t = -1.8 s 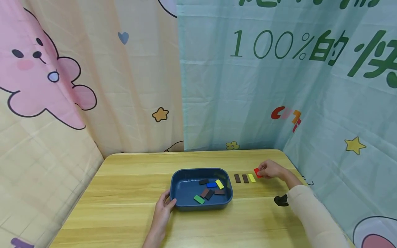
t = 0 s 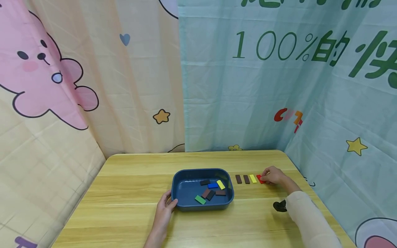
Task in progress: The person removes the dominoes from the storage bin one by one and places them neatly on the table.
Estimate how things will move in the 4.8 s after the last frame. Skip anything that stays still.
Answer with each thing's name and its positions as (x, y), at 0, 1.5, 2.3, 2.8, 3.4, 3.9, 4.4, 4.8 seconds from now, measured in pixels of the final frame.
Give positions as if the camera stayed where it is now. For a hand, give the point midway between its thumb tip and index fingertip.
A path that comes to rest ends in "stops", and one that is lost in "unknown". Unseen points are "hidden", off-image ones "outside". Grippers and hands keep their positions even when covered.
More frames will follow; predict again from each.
right hand: (262, 180) (244, 170) (226, 171) (214, 177) (204, 185) (197, 195) (197, 202) (199, 200)

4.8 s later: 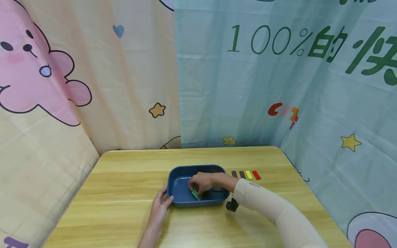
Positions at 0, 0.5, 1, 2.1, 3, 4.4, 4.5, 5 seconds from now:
green domino: (196, 195) (195, 191) (202, 181) (227, 171) (240, 185) (240, 189) stops
right hand: (194, 196) (192, 188) (198, 179) (225, 168) (237, 182) (237, 187) (237, 186) (236, 180)

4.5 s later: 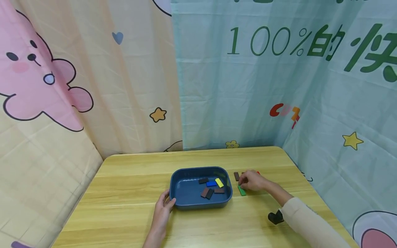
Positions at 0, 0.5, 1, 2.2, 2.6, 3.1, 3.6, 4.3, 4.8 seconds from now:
black domino: (203, 180) (203, 180) (203, 180) (203, 180) (203, 180) (202, 181) (202, 185) (205, 180) (211, 173)
right hand: (238, 187) (237, 182) (231, 175) (207, 178) (201, 182) (200, 183) (201, 188) (203, 181) (208, 176)

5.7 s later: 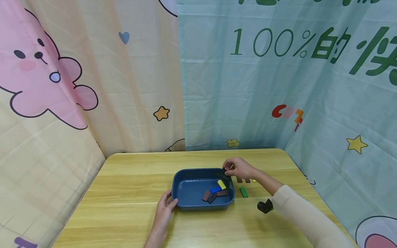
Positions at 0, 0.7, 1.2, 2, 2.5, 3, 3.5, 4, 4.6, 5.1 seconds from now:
black domino: (226, 172) (238, 175) (249, 182) (254, 190) stops
right hand: (223, 172) (236, 173) (247, 181) (252, 189) (252, 188) (248, 182) (238, 178) (224, 177) (210, 181) (202, 192)

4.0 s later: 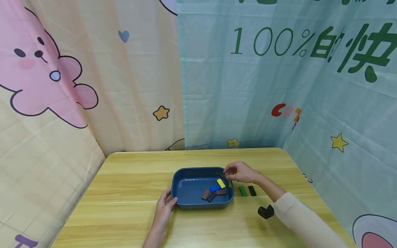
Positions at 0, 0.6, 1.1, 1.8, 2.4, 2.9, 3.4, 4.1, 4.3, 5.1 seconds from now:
brown domino: (205, 194) (205, 194) (206, 195) (203, 191) (206, 181) (211, 176) (220, 172) (235, 173) (241, 176) (257, 188)
right hand: (224, 177) (210, 181) (202, 191) (202, 193) (204, 183) (210, 178) (219, 175) (234, 173) (240, 174) (256, 188)

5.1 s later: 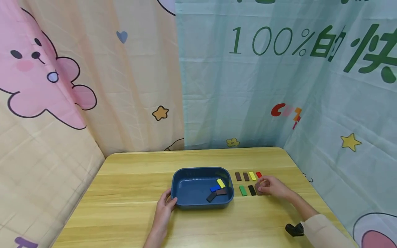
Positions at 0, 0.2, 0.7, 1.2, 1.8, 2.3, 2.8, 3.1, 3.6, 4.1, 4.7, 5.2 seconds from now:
black domino: (212, 197) (212, 197) (212, 197) (212, 197) (212, 197) (212, 197) (212, 197) (212, 197) (210, 197) (207, 194) (204, 192) (208, 181)
right hand: (257, 188) (258, 190) (258, 190) (254, 183) (241, 174) (224, 174) (210, 181) (207, 185) (206, 197) (204, 200) (203, 193) (204, 182)

